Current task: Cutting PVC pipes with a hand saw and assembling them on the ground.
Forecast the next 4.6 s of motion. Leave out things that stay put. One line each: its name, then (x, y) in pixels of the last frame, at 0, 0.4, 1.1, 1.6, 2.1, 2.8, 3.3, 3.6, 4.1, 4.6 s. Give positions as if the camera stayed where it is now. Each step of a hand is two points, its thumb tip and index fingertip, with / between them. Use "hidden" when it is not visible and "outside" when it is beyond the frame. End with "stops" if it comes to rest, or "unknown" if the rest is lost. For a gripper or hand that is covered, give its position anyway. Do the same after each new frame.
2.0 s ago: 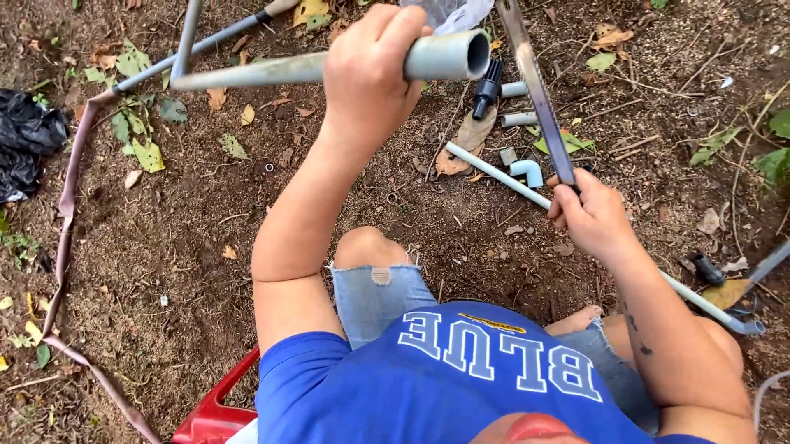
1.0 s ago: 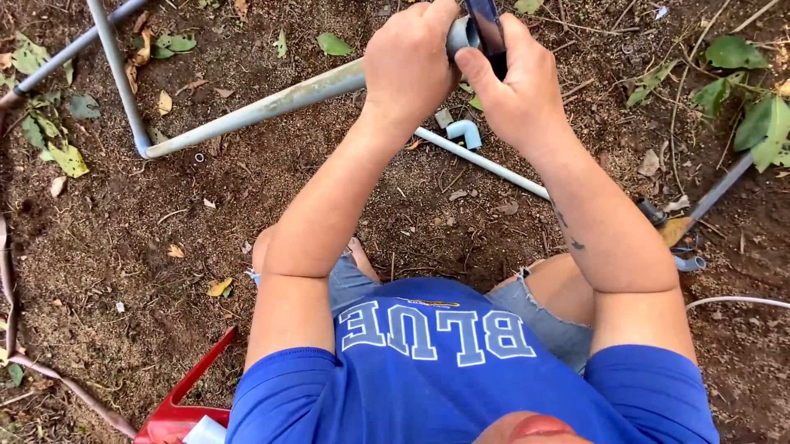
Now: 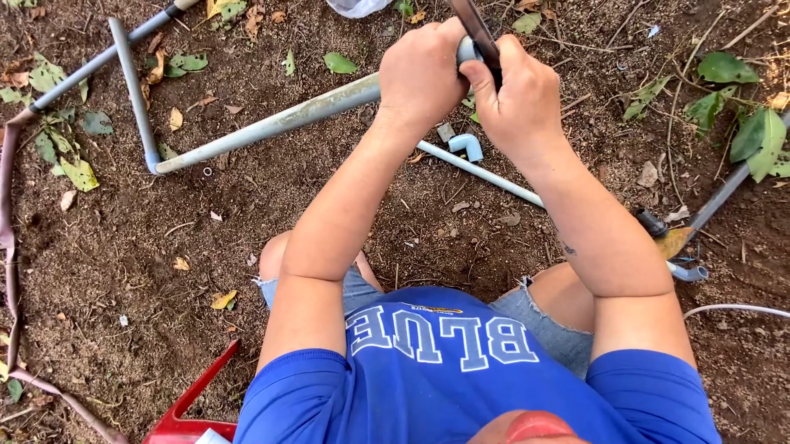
grey L-shaped PVC pipe with blue elbow: (278, 123) (276, 123) (265, 126) (253, 130) (246, 136) (242, 142) (255, 141) (259, 142) (258, 144) (257, 152)
metal saw blade with black grip: (470, 21) (482, 19) (463, 27) (445, 26) (458, 27) (466, 28) (478, 32) (465, 33) (451, 38) (442, 43)
left hand: (454, 61)/(457, 49) (451, 56)/(448, 50) (445, 58)/(444, 50) (431, 62)/(430, 52) (434, 87)/(437, 77) (439, 107)/(428, 101) (427, 74)/(413, 66) (438, 89)/(424, 79) (434, 102)/(426, 85) (436, 117)/(433, 97)
right hand: (468, 62)/(495, 69) (463, 56)/(485, 58) (462, 69)/(484, 68) (444, 79)/(480, 81) (444, 80)/(476, 76) (445, 87)/(471, 80) (446, 98)/(471, 77) (439, 92)/(463, 73) (444, 103)/(480, 97) (445, 116)/(472, 114)

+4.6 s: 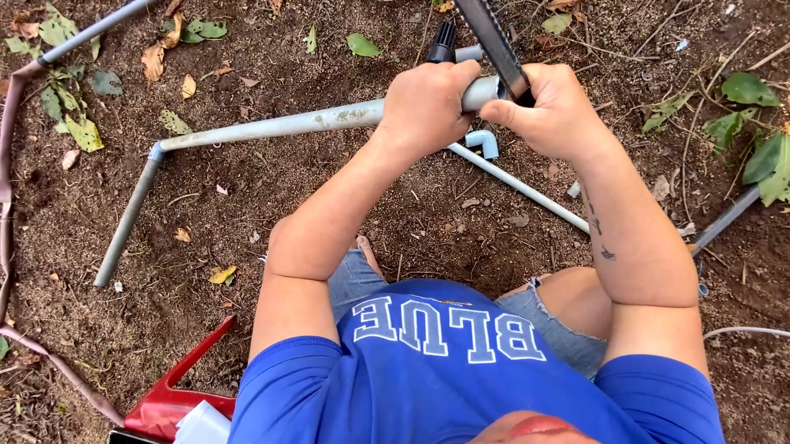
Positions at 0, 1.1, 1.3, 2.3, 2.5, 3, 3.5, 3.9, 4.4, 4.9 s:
grey L-shaped PVC pipe with blue elbow: (281, 126) (242, 127) (242, 125) (241, 126) (240, 125) (237, 123) (231, 120) stops
metal saw blade with black grip: (486, 32) (422, 62) (434, 74) (429, 79) (428, 80) (433, 79) (436, 84) (443, 74) (457, 7) outside
left hand: (467, 109)/(466, 88) (429, 66)/(416, 68) (426, 77)/(414, 69) (431, 81)/(410, 76) (421, 82)/(414, 63) (423, 60)/(398, 81) (406, 63)/(393, 69) (410, 61)/(399, 49) (421, 64)/(398, 65) (415, 65)/(396, 72)
right hand: (480, 109)/(506, 109) (508, 145)/(502, 108) (503, 166)/(503, 128) (512, 144)/(497, 129) (496, 166)/(493, 150) (499, 166)/(497, 151) (492, 168)/(490, 154) (511, 165)/(501, 152) (502, 69)/(489, 75) (421, 87)/(473, 96)

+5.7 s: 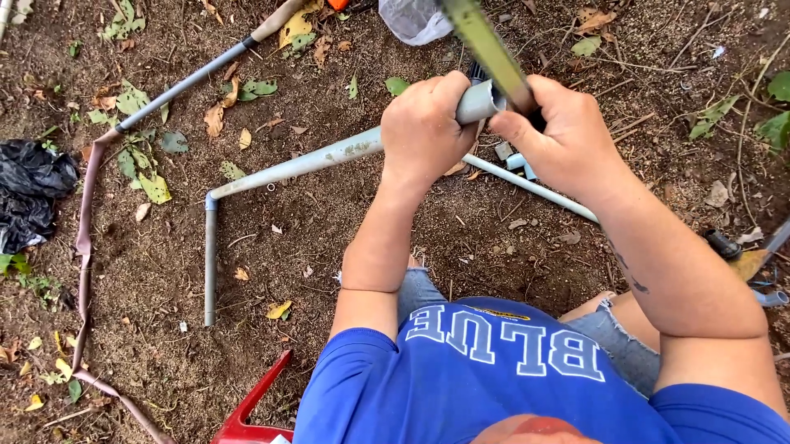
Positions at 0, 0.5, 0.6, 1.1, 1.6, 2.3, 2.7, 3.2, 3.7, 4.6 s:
grey L-shaped PVC pipe with blue elbow: (309, 162) (308, 158) (306, 160) (314, 152) (341, 161) (338, 161) (329, 165) (259, 184) (272, 178) (286, 158)
metal saw blade with black grip: (481, 43) (517, 62) (491, 73) (477, 63) (583, 84) (571, 76) (572, 58) (446, 39) (397, 60) (475, 45)
left hand: (471, 102)/(461, 103) (483, 106)/(487, 68) (479, 107)/(477, 84) (470, 96)/(465, 83) (526, 126)/(506, 107) (507, 113)/(525, 107) (537, 125)/(518, 108) (467, 134)/(469, 122) (479, 138)/(471, 125) (465, 87)/(449, 91)
right hand: (499, 118)/(517, 119) (535, 153)/(543, 96) (523, 161)/(526, 113) (540, 171)/(530, 136) (586, 157)/(575, 129) (579, 164)/(573, 139) (589, 133)/(584, 119) (498, 124)/(523, 80) (478, 120)/(504, 85) (472, 103)/(472, 115)

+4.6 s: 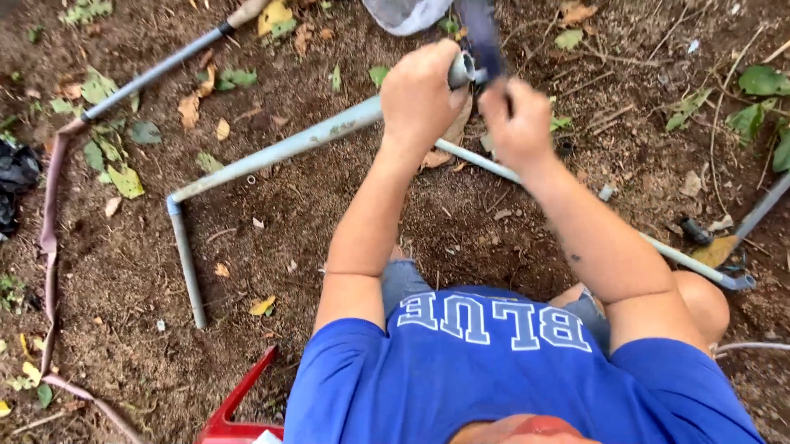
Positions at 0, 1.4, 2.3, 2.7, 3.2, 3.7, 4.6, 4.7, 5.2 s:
grey L-shaped PVC pipe with blue elbow: (284, 149) (281, 166) (273, 165) (269, 164) (270, 164) (272, 167) (277, 161) (277, 161) (265, 158)
metal saw blade with black grip: (481, 35) (440, 34) (434, 40) (481, 24) (442, 29) (414, 28) (436, 23) stops
left hand: (468, 78)/(453, 82) (454, 96)/(446, 96) (454, 84)/(449, 87) (444, 78)/(435, 76) (445, 82)/(439, 81) (448, 84)/(439, 90) (451, 87)/(441, 91) (451, 85)/(442, 91) (430, 85)/(420, 79)
right hand: (479, 94)/(475, 107) (448, 110)/(483, 97) (450, 107)/(495, 102) (457, 96)/(494, 92) (441, 102)/(485, 79) (444, 106)/(489, 95) (452, 102)/(492, 99) (451, 102)/(491, 98) (422, 103)/(473, 75)

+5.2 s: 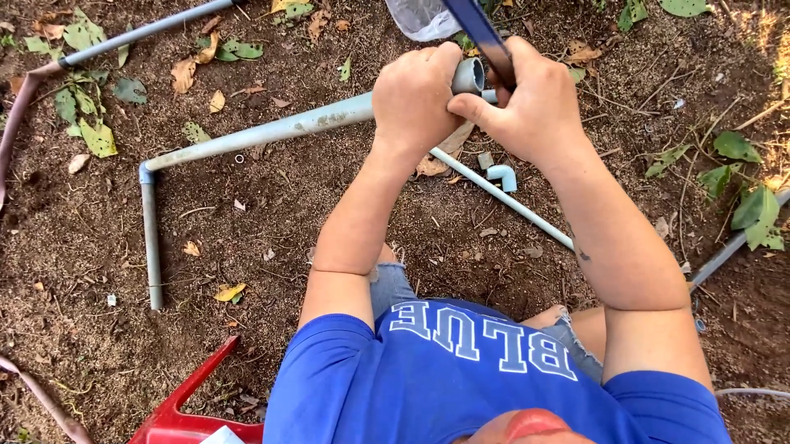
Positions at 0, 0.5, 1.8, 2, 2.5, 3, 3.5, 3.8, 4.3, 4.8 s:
grey L-shaped PVC pipe with blue elbow: (274, 131) (272, 133) (266, 135) (264, 134) (261, 136) (264, 137) (257, 139) (252, 139) (268, 149) (258, 161)
metal saw blade with black grip: (475, 25) (473, 32) (457, 21) (388, 64) (451, 20) (500, 15) (445, 28) (444, 30) (479, 28) (509, 42)
left hand: (454, 86)/(447, 78) (461, 84)/(451, 83) (461, 86)/(449, 83) (461, 73)/(449, 74) (461, 83)/(448, 82) (464, 95)/(457, 78) (445, 98)/(440, 91) (452, 94)/(442, 92) (474, 116)/(469, 116) (476, 167)/(475, 153)
right hand: (447, 102)/(500, 84) (463, 102)/(499, 99) (458, 100)/(502, 95) (453, 112)/(493, 116) (456, 99)/(502, 92) (471, 93)/(504, 98) (438, 99)/(489, 90) (440, 107)/(488, 101) (468, 101)/(478, 101) (477, 125)/(479, 119)

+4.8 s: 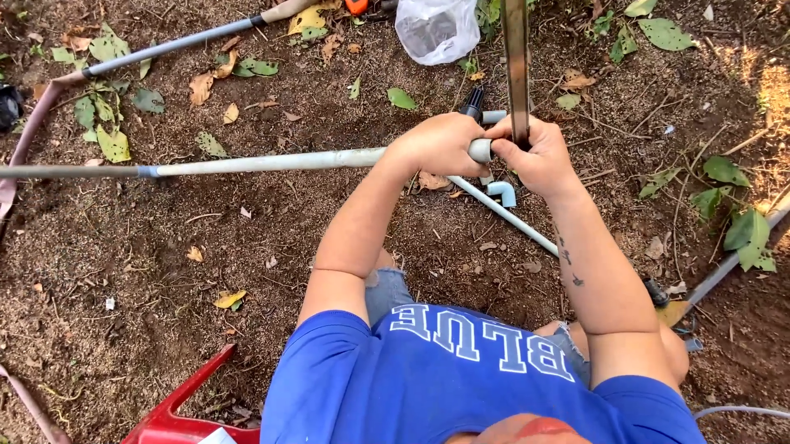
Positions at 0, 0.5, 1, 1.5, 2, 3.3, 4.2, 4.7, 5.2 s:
grey L-shaped PVC pipe with blue elbow: (278, 162) (273, 159) (253, 151) (281, 138) (293, 138) (284, 139) (264, 147) (266, 174) (260, 177)
metal saw blade with black grip: (517, 59) (537, 90) (486, 74) (462, 41) (459, 56) (509, 70) (536, 119) (555, 131) hidden
left hand: (484, 173)/(483, 162) (477, 171)/(461, 159) (453, 133)/(436, 127) (459, 93)/(450, 97) (455, 111)/(457, 112) (480, 87)/(450, 98) (435, 125)/(426, 111) (426, 183)/(435, 176) (447, 189)/(442, 177)
right hand: (487, 134)/(487, 129) (491, 143)/(494, 149) (462, 131)/(474, 129) (452, 100)/(481, 112) (451, 108)/(482, 123) (503, 113)/(496, 120) (595, 137)/(585, 140) (649, 109)/(649, 97) unknown

